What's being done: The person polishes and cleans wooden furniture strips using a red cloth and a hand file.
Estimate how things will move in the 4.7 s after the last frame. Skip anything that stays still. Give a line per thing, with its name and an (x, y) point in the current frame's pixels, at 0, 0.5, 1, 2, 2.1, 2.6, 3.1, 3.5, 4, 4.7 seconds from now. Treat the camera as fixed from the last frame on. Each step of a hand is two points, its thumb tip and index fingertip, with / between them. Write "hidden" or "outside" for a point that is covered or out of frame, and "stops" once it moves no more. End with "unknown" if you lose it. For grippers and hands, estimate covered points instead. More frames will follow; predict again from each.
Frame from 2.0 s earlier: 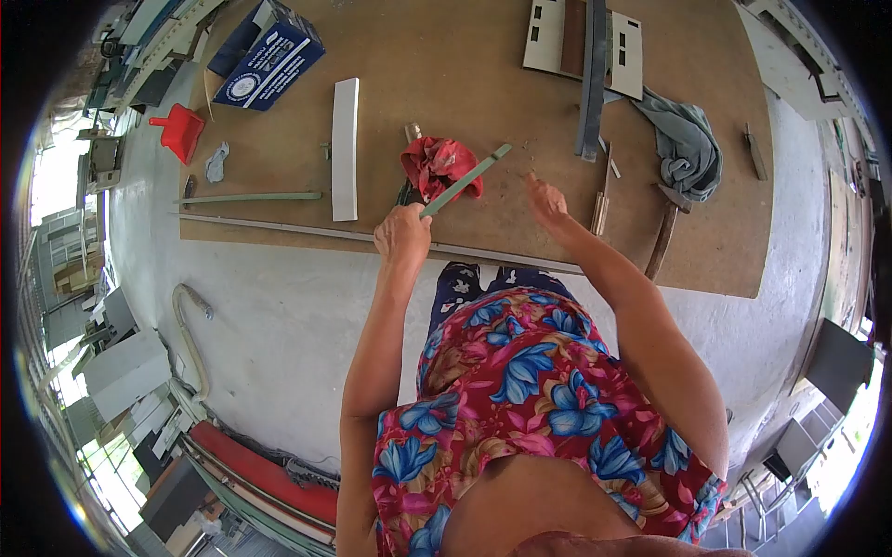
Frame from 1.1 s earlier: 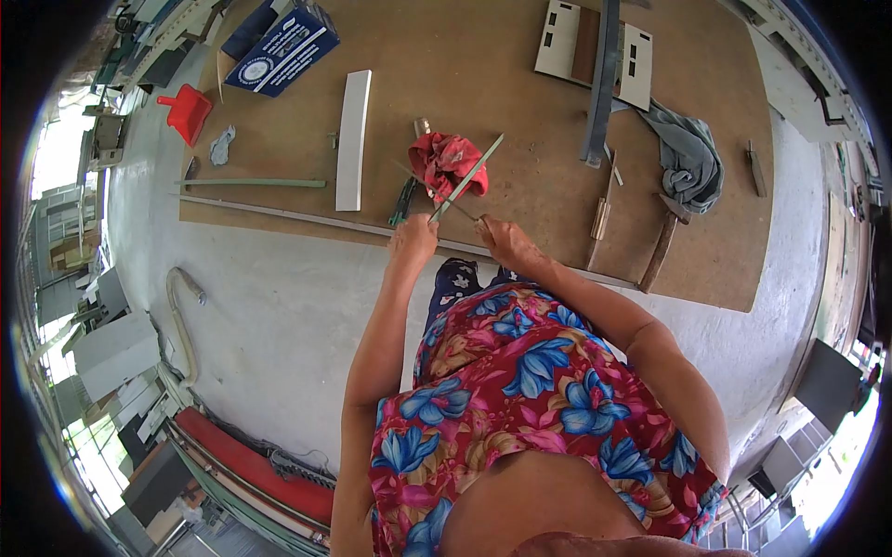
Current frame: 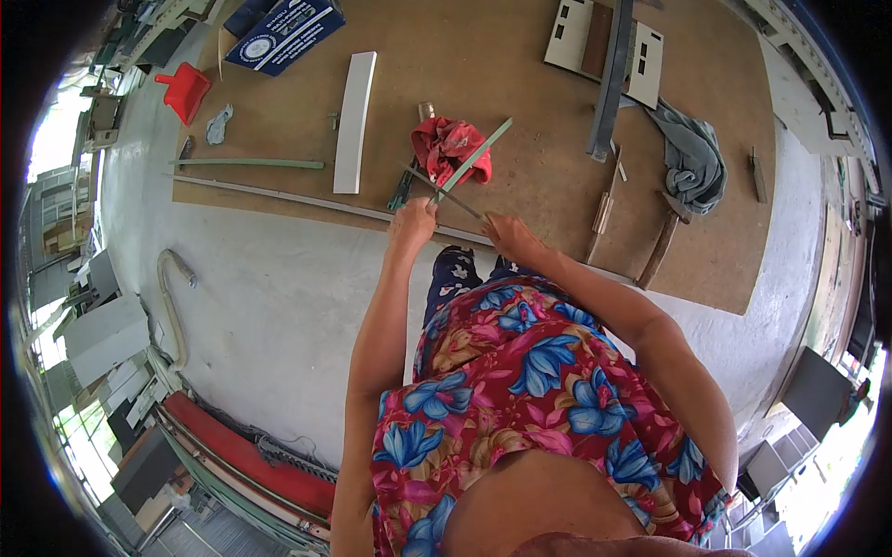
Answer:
short green-edged strip: (470, 163) (453, 155) (416, 125) (575, 69) (585, 60) (595, 41) stops
hand file with wrapped handle: (463, 206) (472, 213) (530, 175) (535, 182) stops
red cloth: (450, 150) (450, 150) (450, 150) (450, 150) (450, 150) (450, 150) (450, 150) (450, 150) (447, 148) (476, 33)
white board: (353, 123) (353, 123) (353, 123) (353, 123) (353, 123) (353, 123) (354, 122) (359, 116) (363, 119) (436, 126)
left hand: (435, 206)/(428, 209) (423, 204)/(416, 208) (403, 194)/(409, 210) (490, 198)/(489, 196) (473, 217)/(473, 214) (447, 240)/(446, 239) (368, 192)/(341, 179) (361, 175)/(334, 162) (344, 176)/(355, 171) (391, 228)/(404, 206)
right hand: (483, 226)/(490, 225) (492, 232)/(498, 230) (538, 209)/(543, 202) (559, 102)/(555, 109) (570, 87)/(568, 93) (572, 83)/(584, 78) (518, 214)/(518, 205) (521, 207)/(523, 202) (439, 152)/(441, 124) (474, 28)/(478, 19)

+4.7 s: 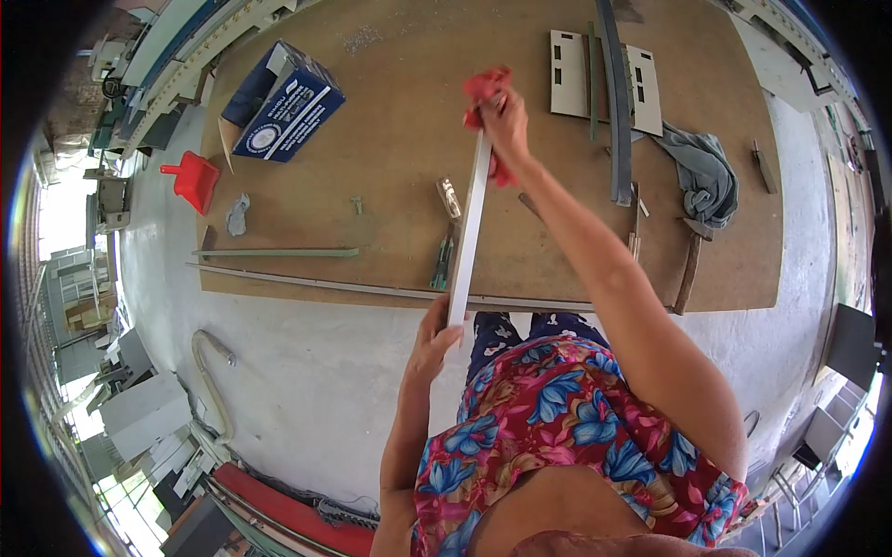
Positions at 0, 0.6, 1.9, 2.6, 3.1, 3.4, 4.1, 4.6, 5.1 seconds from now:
red cloth: (488, 104) (472, 78) (515, 262) (504, 269) (501, 271) (501, 269) (499, 275) stops
white board: (472, 216) (476, 230) (562, 104) (628, 87) (568, 79) (571, 75) (570, 77) (577, 73) (577, 73)
left hand: (456, 331)/(460, 303) (441, 325)/(492, 299) (576, 256)/(531, 209) (530, 284)/(502, 251) (522, 295)/(495, 265) (528, 293)/(500, 264) (521, 306)/(497, 282) (518, 311)/(496, 283) (513, 311)/(489, 289)
right hand: (488, 105)/(490, 94) (488, 107)/(483, 90) (565, 134)/(566, 128) (631, 114)/(632, 110) (576, 99)/(583, 94) (578, 101)/(594, 89) (564, 95)/(560, 79) (571, 89)/(564, 72) (565, 88)/(566, 70)

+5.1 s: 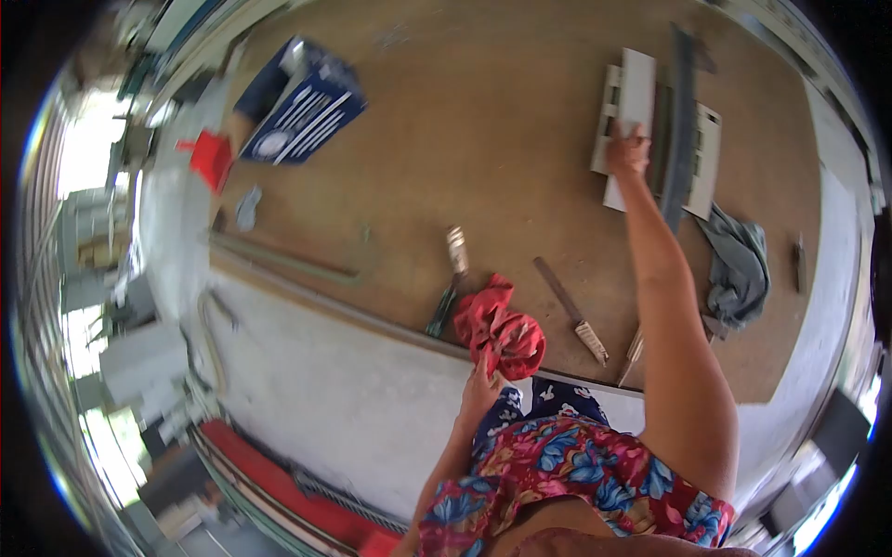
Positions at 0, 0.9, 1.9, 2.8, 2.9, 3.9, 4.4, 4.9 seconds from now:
red cloth: (498, 331) (489, 335) (501, 344) (501, 344) (501, 344) (501, 344) (488, 325) (404, 441)
long wood-grain strip with green edge: (282, 259) (265, 266) (280, 332) (357, 397) (402, 376) (332, 340) (310, 371) (298, 367)
left hand: (501, 379)/(482, 352) (354, 290)/(349, 296) (385, 364)/(394, 350) (249, 383)/(264, 362) (230, 408)/(234, 382) (199, 513)/(193, 486) outside/(190, 525) outside/(185, 534)
right hand: (614, 145)/(619, 122) (480, 359)/(478, 343) (346, 341)/(353, 312) (543, 403)/(529, 377) (544, 398)/(529, 375) (577, 350)/(594, 330) (493, 345)/(495, 326) (400, 455)/(378, 449)

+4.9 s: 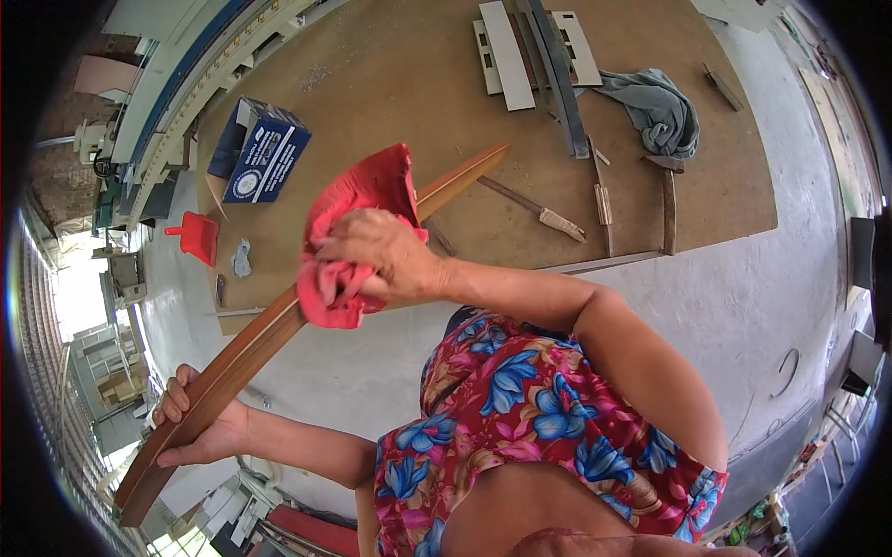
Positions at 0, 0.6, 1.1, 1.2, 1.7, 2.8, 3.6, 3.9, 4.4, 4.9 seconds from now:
red cloth: (355, 234) (420, 185) (261, 327) (188, 393) (356, 259) (480, 256) (490, 244) stops
long wood-grain strip with green edge: (295, 306) (258, 310) (202, 378) (208, 377) (255, 345) (311, 279) (331, 269) (354, 260) (394, 282) (401, 266)
left hand: (161, 468)/(160, 416) (157, 439)/(147, 388) (160, 449)/(134, 395) (161, 454)/(133, 396) (181, 450)/(154, 390) (176, 415)/(161, 353) (214, 376)/(215, 341) (249, 356)/(259, 341) (291, 316)/(303, 310) (321, 299)/(332, 295)
right hand: (364, 269)/(336, 248) (408, 199)/(402, 194) (254, 362)/(224, 347) (199, 434)/(167, 429) (340, 275)/(325, 261) (488, 225)/(502, 221) (417, 210)/(412, 215) (402, 220)/(404, 221) (456, 256)/(455, 251) (452, 239)/(451, 235)

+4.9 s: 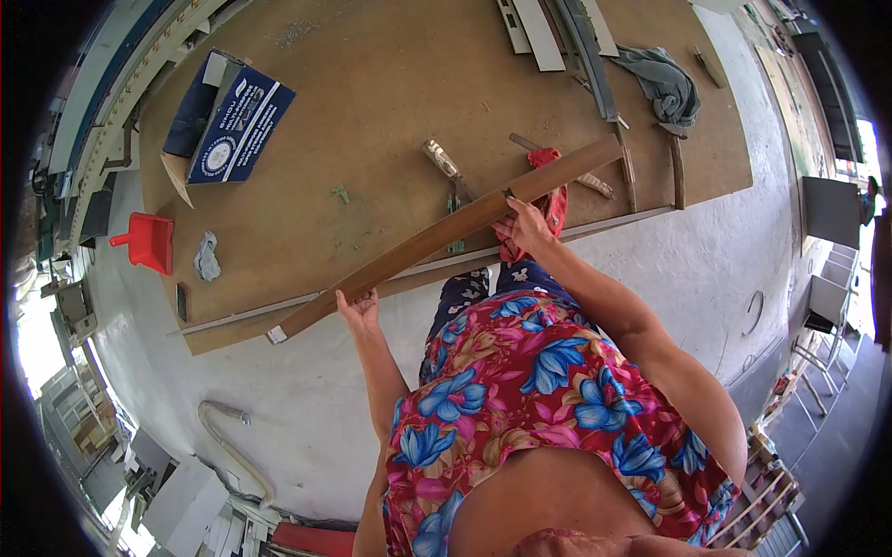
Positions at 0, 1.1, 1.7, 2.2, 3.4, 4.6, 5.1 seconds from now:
long wood-grain strip with green edge: (443, 234) (487, 172) (512, 101) (607, 44) (586, 23) (582, 25) (581, 34)
left hand: (336, 288)/(346, 281) (338, 184)/(353, 180) (443, 77)/(443, 77) (428, 182)/(434, 182) (425, 231)/(427, 232) (438, 238)/(439, 239) (446, 233)/(445, 235)
right hand: (509, 199)/(502, 195) (591, 204)/(590, 164) (607, 227)/(616, 207) (624, 161)/(642, 158) (603, 110)/(620, 107) (600, 117)/(619, 110) (586, 116)/(605, 115)

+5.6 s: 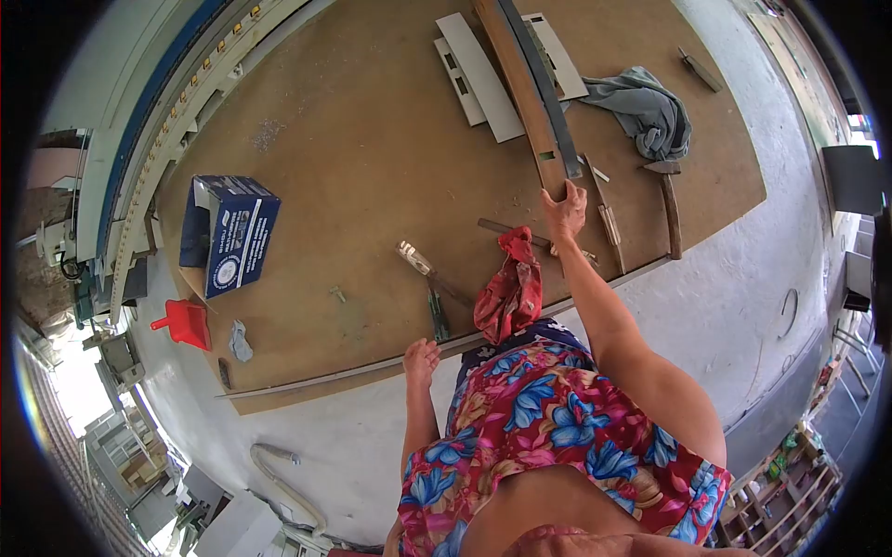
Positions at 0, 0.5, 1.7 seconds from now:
long wood-grain strip with green edge: (527, 100) (523, 100) (542, 128)
right hand: (544, 192)/(568, 181) (547, 192)/(569, 179) (525, 294)/(528, 265)

